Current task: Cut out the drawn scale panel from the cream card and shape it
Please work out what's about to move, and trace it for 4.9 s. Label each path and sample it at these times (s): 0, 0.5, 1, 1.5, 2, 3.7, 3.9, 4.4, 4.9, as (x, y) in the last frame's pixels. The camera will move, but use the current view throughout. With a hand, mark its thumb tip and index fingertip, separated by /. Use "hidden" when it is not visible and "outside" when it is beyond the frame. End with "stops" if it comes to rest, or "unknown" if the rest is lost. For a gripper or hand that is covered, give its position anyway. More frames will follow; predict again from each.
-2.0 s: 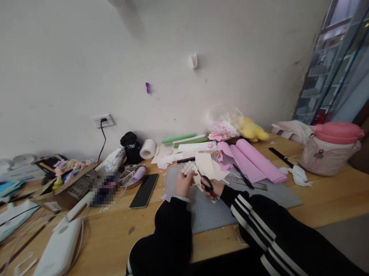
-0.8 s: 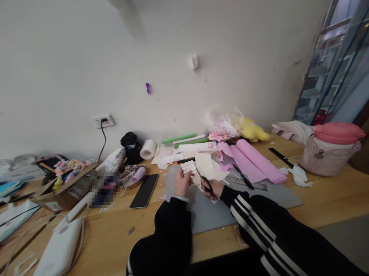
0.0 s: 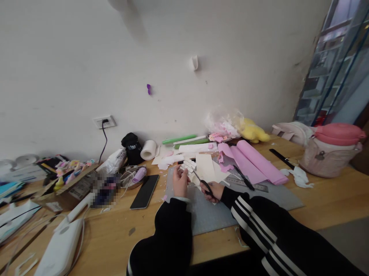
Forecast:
black-handled scissors: (202, 183) (205, 183) (204, 182) (204, 183) (204, 184) (216, 173) (216, 173) (219, 171) (206, 179)
cream card scale panel: (189, 167) (190, 169) (191, 171) (191, 173) (191, 172) (203, 177) (202, 177) (207, 179) (189, 168)
left hand: (185, 167)/(184, 165) (190, 169)/(191, 168) (194, 171)/(196, 170) (194, 170)/(196, 170) (194, 171)/(196, 171) (196, 171)/(197, 173) (195, 171)/(197, 172) (205, 179)/(206, 179) (192, 169)/(193, 169)
right hand: (197, 186)/(199, 195) (198, 183)/(198, 192) (198, 182)/(198, 192) (197, 184)/(198, 193) (198, 183)/(198, 192) (207, 170)/(206, 171) (208, 170)/(207, 170) (212, 167)/(210, 168) (199, 179)/(197, 190)

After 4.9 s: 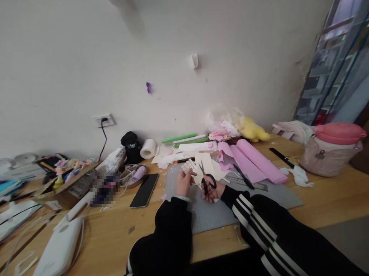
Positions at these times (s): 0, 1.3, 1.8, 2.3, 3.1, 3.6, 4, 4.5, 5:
black-handled scissors: (206, 178) (204, 180) (204, 179) (203, 181) (203, 184) (202, 185) (204, 182) stops
left hand: (191, 168)/(193, 168) (194, 168)/(196, 168) (194, 168)/(195, 168) (190, 167)/(191, 166) (185, 165)/(186, 165) (185, 166)/(186, 165) (194, 170)/(196, 169) (198, 172)/(199, 172) (194, 170)/(196, 170)

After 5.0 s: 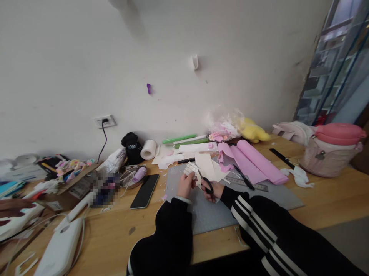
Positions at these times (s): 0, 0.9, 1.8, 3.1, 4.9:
black-handled scissors: (205, 182) (205, 183) (204, 183) (201, 184) (201, 189)
cream card scale panel: (191, 169) (190, 168) (188, 169) hidden (170, 169)
right hand: (197, 184)/(197, 192) (197, 184)/(197, 193) (197, 185)/(199, 194) (201, 184)/(202, 183) unknown

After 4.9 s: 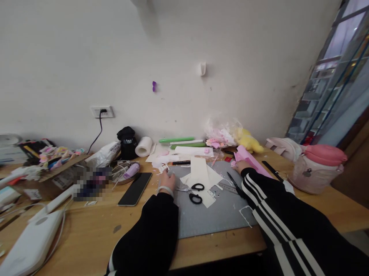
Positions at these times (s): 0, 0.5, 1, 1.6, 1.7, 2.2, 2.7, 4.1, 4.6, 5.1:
cream card scale panel: (165, 169) (166, 170) (177, 175) (194, 182) (194, 183) (195, 182) (200, 176) (196, 182) hidden hidden
small pink paper piece: hidden hidden (225, 156) (194, 177) (195, 179) (194, 176) (188, 172) (197, 181) (199, 184) (200, 184)
rolled pink paper sheet: hidden hidden (251, 158) (255, 172) stops
left hand: (173, 170)/(170, 167) (173, 170)/(170, 167) (178, 169)/(175, 164) (191, 174)/(192, 173) (192, 174)/(193, 173) (190, 174)/(190, 172) (186, 172)/(186, 170) (196, 178)/(195, 175) (198, 180)/(198, 179) (197, 179)/(199, 178)

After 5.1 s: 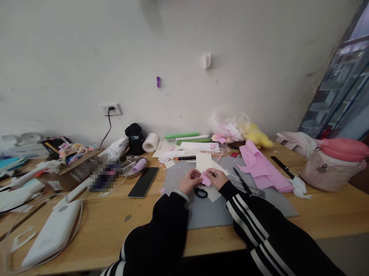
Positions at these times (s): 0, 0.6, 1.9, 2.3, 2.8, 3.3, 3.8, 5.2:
left hand: (202, 174)/(204, 173) (200, 170)/(201, 169) stops

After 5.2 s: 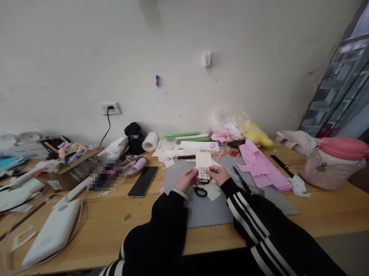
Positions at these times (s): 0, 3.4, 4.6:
cream card scale panel: (204, 174) hidden (196, 154)
small pink paper piece: (204, 176) hidden (195, 154)
white hot glue gun: (43, 165) (40, 161) (57, 99)
left hand: (198, 169)/(200, 170) (32, 163)/(32, 168) (56, 112)/(49, 110)

